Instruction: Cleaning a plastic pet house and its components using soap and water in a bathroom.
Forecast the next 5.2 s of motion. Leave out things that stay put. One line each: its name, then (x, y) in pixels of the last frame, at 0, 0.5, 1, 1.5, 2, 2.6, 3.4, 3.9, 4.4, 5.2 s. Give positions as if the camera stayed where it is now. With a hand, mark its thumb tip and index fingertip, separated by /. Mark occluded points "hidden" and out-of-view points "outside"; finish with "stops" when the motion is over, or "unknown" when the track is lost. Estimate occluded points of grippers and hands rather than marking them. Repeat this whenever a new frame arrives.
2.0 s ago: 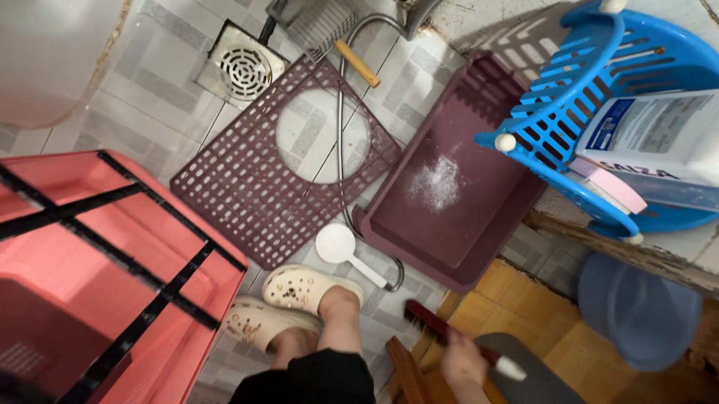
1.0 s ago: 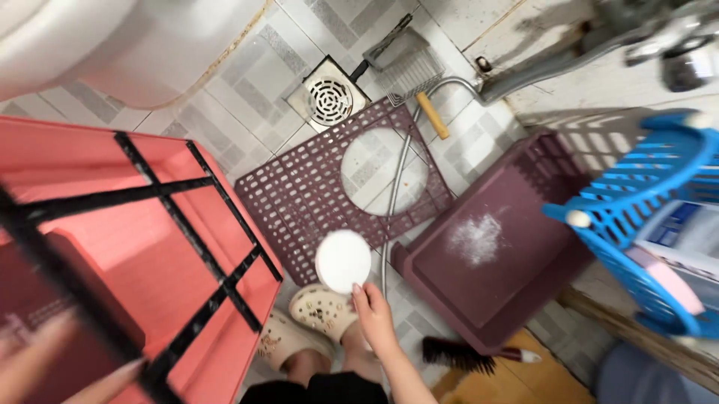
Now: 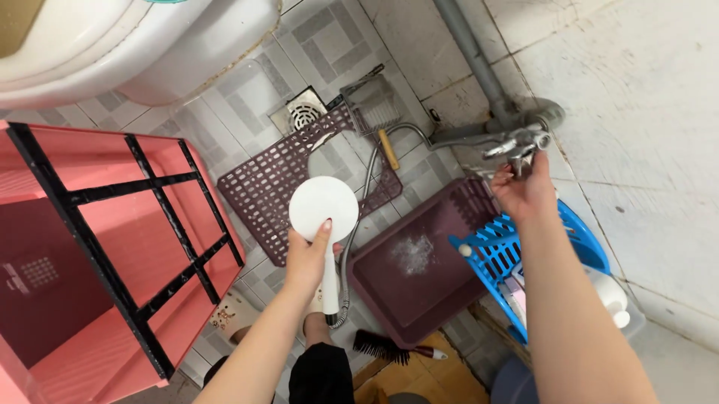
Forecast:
white handheld shower head: (324, 215) (321, 218) (310, 286) (297, 265) (300, 282) (298, 268) (299, 256) (305, 238) (287, 276) (286, 172)
purple perforated panel with round hole: (299, 171) (299, 171) (299, 171) (299, 171) (283, 166) (299, 159) (211, 150) (163, 157) (132, 151) (182, 192)
chrome faucet handle: (517, 145) (450, 105) stops
left hand: (327, 222)/(311, 228) (305, 224)/(303, 226) (267, 214)/(276, 213) (239, 235)/(230, 240) (247, 227)/(244, 230) (255, 201)/(261, 211) (200, 183)/(194, 175) (177, 184)/(179, 174) (171, 191)/(155, 160) (265, 215)/(269, 215)
right hand: (546, 141)/(518, 158) (316, 288)/(335, 247) (327, 311)/(322, 288) (321, 285)/(312, 269) (326, 300)/(320, 285) (324, 291)/(318, 269) (326, 285)/(319, 258) (313, 279)/(308, 252) (318, 304)/(308, 287) (312, 235)/(315, 219)

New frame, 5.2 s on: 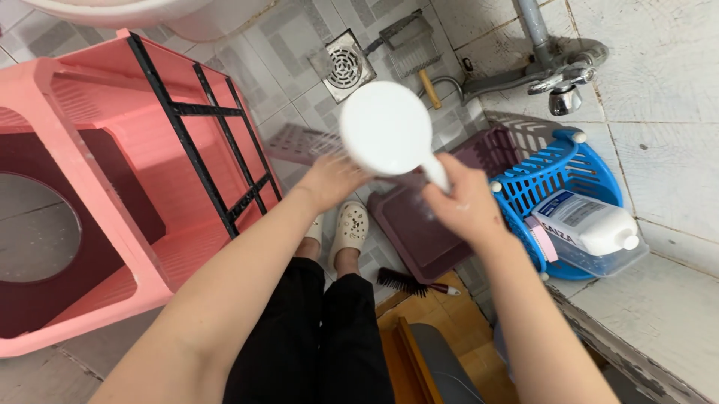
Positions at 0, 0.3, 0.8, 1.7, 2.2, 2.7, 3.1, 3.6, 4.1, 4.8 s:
white handheld shower head: (388, 131) (420, 130) (476, 164) (455, 198) (414, 234) (408, 257) (433, 224) (473, 215) (463, 212) (405, 245)
purple perforated panel with round hole: (315, 148) (337, 171) (334, 172) (335, 176) (336, 160) (364, 133) (378, 128) (350, 115) (346, 111) (350, 118)
left hand: (365, 173)/(366, 173) (334, 201)/(339, 202) (318, 219)/(337, 207) (322, 223)/(334, 204) (329, 198)/(340, 185) (347, 146)/(349, 138) (369, 127)/(370, 129) (317, 111)/(316, 102) (314, 112)/(316, 100) (317, 128)/(325, 105)
right hand: (425, 191)/(425, 176) (433, 195)/(429, 186) (484, 222)/(480, 210) (449, 247)/(456, 228) (426, 270)/(424, 248) (425, 279)/(421, 252) (431, 254)/(435, 233) (447, 243)/(441, 231) (439, 241)/(438, 234) (414, 271)/(413, 258)

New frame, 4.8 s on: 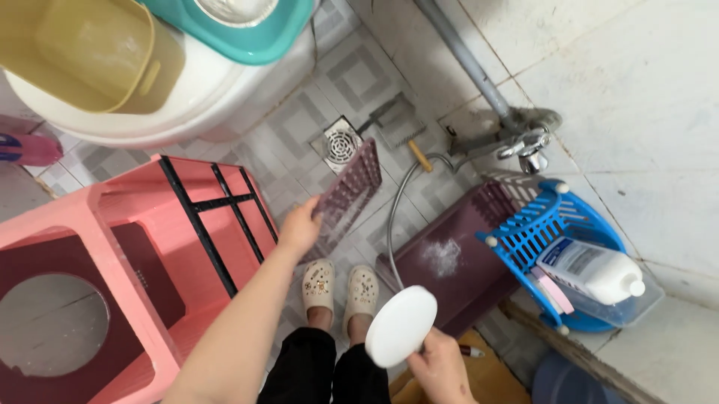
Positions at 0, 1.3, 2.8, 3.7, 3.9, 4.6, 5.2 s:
white handheld shower head: (401, 327) (380, 327) (387, 348) (371, 307) (348, 285) (351, 265) (357, 261)
purple perforated panel with round hole: (346, 200) (314, 244) (341, 204) (346, 207) (354, 207) (368, 207) (363, 202)
left hand: (316, 219)/(322, 198) (305, 293)/(317, 282) (312, 220)/(313, 205) (305, 234)/(328, 210) (332, 233)/(341, 229) (358, 260)/(348, 248) (328, 222)/(339, 241)
right hand: (411, 353)/(410, 339) (397, 354)/(394, 343) (399, 376)/(396, 363) (369, 340)/(375, 333) (347, 319)/(353, 320) (371, 237)/(363, 239) (378, 283)/(356, 269)

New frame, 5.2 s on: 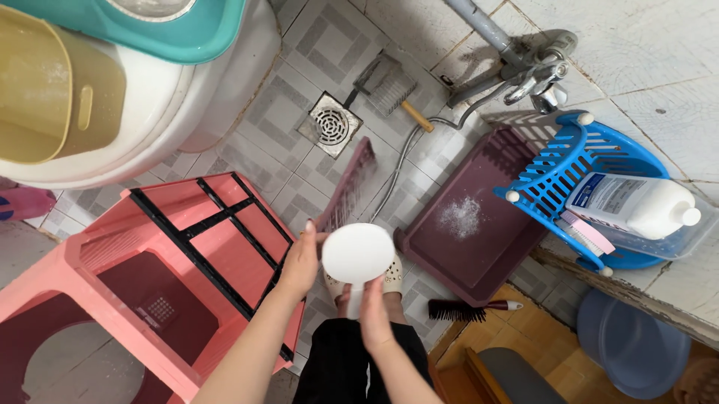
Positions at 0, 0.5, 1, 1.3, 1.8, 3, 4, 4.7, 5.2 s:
white handheld shower head: (357, 255) (366, 309) (372, 302) (395, 298) (411, 316) (481, 304) outside (274, 319) (325, 195)
purple perforated panel with round hole: (347, 191) (341, 184) (335, 206) (326, 200) (327, 189) (564, 344) (476, 283) stops
pink plastic pet house: (146, 301) (146, 301) (146, 301) (146, 301) (146, 301) (146, 301) (146, 301) (159, 259) (162, 284)
left hand: (311, 224)/(333, 238) (309, 236)/(332, 202) (331, 250)/(347, 221) (316, 231)/(340, 211) (441, 292)/(466, 270) (661, 395)/(683, 399) (298, 348)/(309, 338) (142, 272)/(155, 257) (204, 234)/(207, 222)
right hand: (383, 274)/(359, 262) (406, 301)/(386, 324) (419, 309)/(390, 324) (432, 312)/(412, 320) (437, 332)/(423, 340) (479, 380)/(463, 379) outside (292, 341)/(294, 314) (355, 228)/(331, 249)

